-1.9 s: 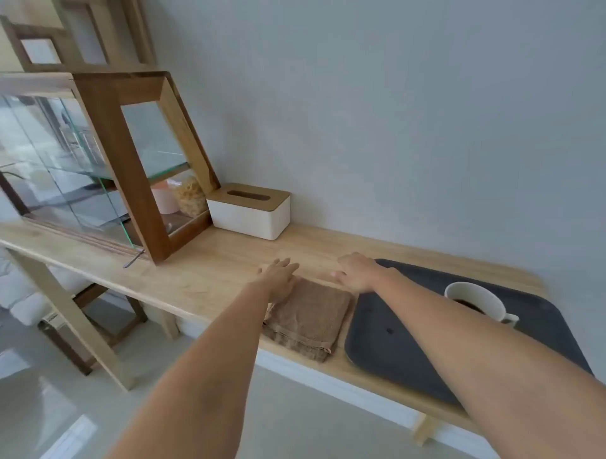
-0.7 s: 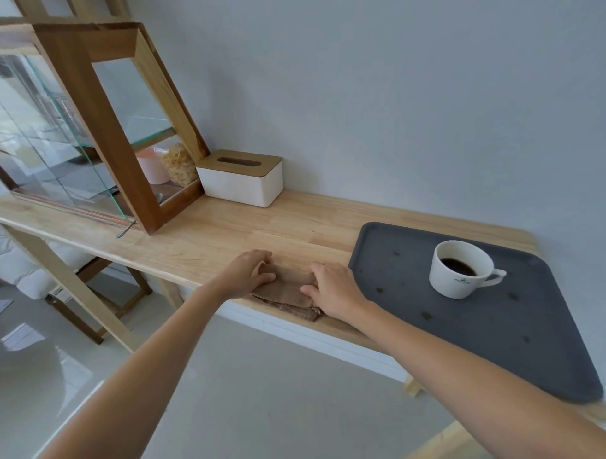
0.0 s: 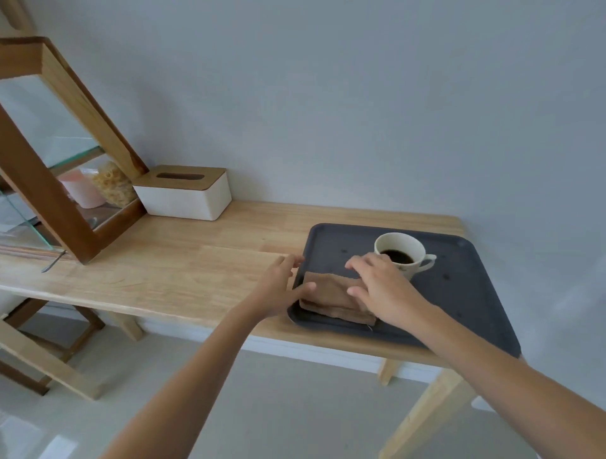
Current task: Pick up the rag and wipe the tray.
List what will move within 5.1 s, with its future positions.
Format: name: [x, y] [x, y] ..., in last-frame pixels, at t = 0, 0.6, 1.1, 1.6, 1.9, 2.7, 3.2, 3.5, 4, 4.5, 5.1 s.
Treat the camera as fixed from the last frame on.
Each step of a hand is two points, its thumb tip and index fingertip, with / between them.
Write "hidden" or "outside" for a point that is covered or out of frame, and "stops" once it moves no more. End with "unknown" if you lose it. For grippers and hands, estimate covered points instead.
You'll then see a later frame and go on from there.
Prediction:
brown cloth rag: [336, 296] [322, 286] [328, 238] [321, 269] [331, 240] [382, 299] [435, 307] [454, 315] [454, 315] [454, 315] [438, 311]
white coffee cup: [399, 256] [399, 256] [399, 256] [399, 256] [399, 256] [399, 256] [399, 256] [399, 256] [390, 256] [334, 251] [330, 252]
left hand: [316, 284]/[305, 259] [328, 317]/[295, 274] [328, 317]/[295, 273] [327, 317]/[294, 272] [328, 316]/[294, 272] [325, 316]/[293, 273] [325, 316]/[295, 273] [355, 288]/[323, 241] [387, 259]/[374, 236] [327, 255]/[321, 236] [369, 302]/[307, 271]
right hand: [350, 287]/[348, 268] [325, 287]/[313, 268] [327, 241]/[331, 225] [314, 283]/[320, 258] [327, 250]/[338, 227] [384, 311]/[362, 292] [440, 321]/[415, 301] [448, 261]/[437, 250] [426, 254]/[415, 245] [370, 249]/[358, 243] [426, 298]/[411, 276]

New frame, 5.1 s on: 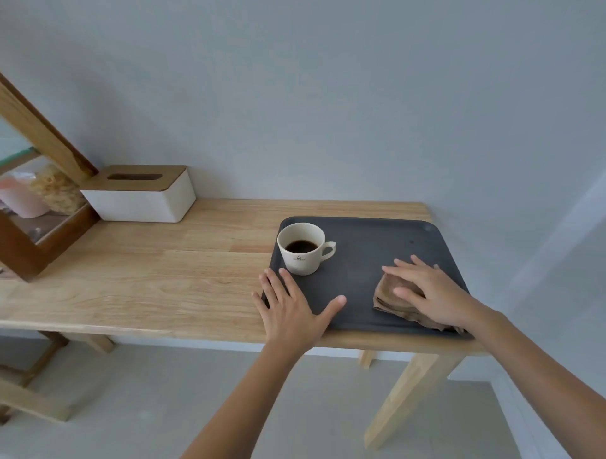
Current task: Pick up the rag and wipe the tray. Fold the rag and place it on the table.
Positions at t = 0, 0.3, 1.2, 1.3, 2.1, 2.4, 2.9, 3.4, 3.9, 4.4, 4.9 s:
brown cloth rag: [407, 301] [403, 291] [371, 260] [387, 280] [407, 256] [411, 281] [416, 243] [413, 288] [416, 293] [441, 278] [438, 243]
left hand: [342, 296]/[278, 270] [347, 307]/[282, 272] [345, 303]/[280, 273] [345, 303]/[281, 273] [345, 300]/[281, 273] [345, 302]/[282, 274] [344, 302]/[282, 273] [345, 300]/[281, 273] [357, 301]/[333, 277] [400, 269]/[399, 277] [389, 218]/[393, 238]
right hand: [397, 287]/[382, 265] [388, 293]/[369, 275] [350, 265]/[341, 244] [368, 287]/[354, 262] [386, 253]/[386, 231] [391, 279]/[387, 252] [393, 234]/[402, 218] [399, 288]/[388, 261] [403, 270]/[401, 274] [469, 244]/[440, 242] [446, 203]/[429, 187]

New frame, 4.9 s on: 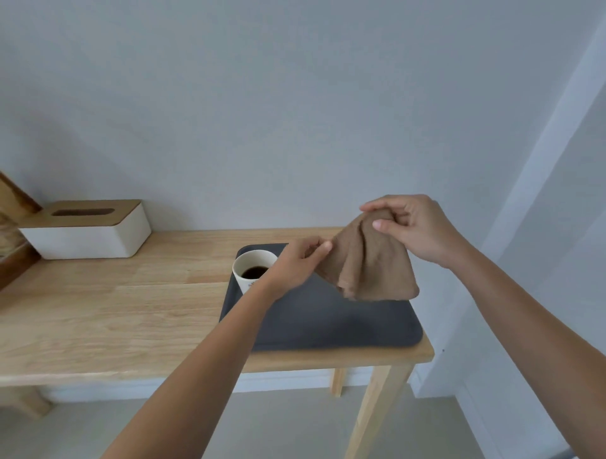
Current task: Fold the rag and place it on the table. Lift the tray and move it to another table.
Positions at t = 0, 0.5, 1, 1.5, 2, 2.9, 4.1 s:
brown cloth rag: [369, 259] [326, 250] [177, 293] [172, 317] stops
white coffee cup: [253, 271] [253, 271] [253, 271] [253, 271] [253, 271] [320, 272] [370, 283]
dark gray tray: [320, 297] [320, 297] [320, 297] [320, 297] [320, 297] [320, 297] [363, 307]
left hand: [331, 240]/[336, 258] [293, 240]/[286, 246] [149, 250]/[149, 259] [154, 334]/[155, 298] [226, 276]/[224, 254] [329, 279]/[301, 260] [277, 292]/[278, 273]
right hand: [375, 225]/[360, 211] [355, 220]/[346, 199] [226, 254]/[219, 255] [184, 328]/[199, 298] [275, 257]/[276, 245] [346, 256]/[331, 255] [452, 309]/[447, 291]

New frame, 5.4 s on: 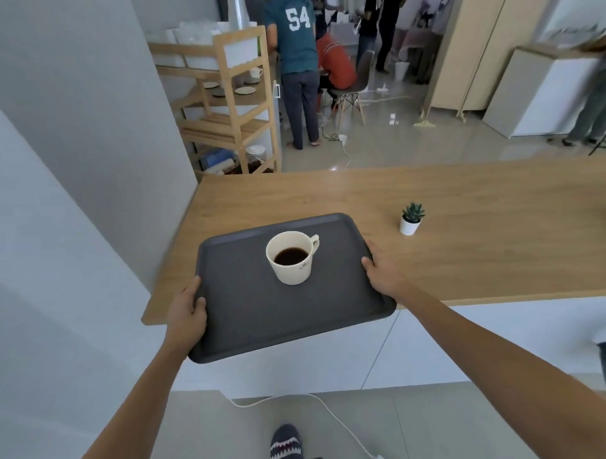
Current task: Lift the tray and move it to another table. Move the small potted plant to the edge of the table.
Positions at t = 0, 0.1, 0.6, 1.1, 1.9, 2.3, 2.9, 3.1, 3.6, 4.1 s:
white coffee cup: [291, 257] [302, 250] [326, 240] [328, 246] [325, 238] stops
dark gray tray: [288, 284] [299, 276] [320, 266] [315, 269] stops
small succulent in white pot: [411, 220] [411, 220] [411, 220] [411, 220] [411, 220] [411, 220] [411, 220] [411, 220] [411, 220] [406, 203]
left hand: [200, 299]/[197, 278] [218, 284]/[217, 265] [254, 255]/[254, 242] [257, 262]/[257, 247] [313, 236]/[315, 225] [304, 234]/[302, 223] [276, 259]/[265, 252] [280, 243]/[268, 231] [393, 213]/[395, 213] [398, 197]/[406, 198]
right hand: [365, 256]/[363, 237] [373, 252]/[373, 235] [381, 244]/[386, 232] [383, 249]/[388, 237] [351, 234]/[342, 231] [355, 234]/[349, 230] [389, 263]/[379, 242] [393, 253]/[388, 235] [428, 221]/[427, 213] [421, 208]/[417, 198]

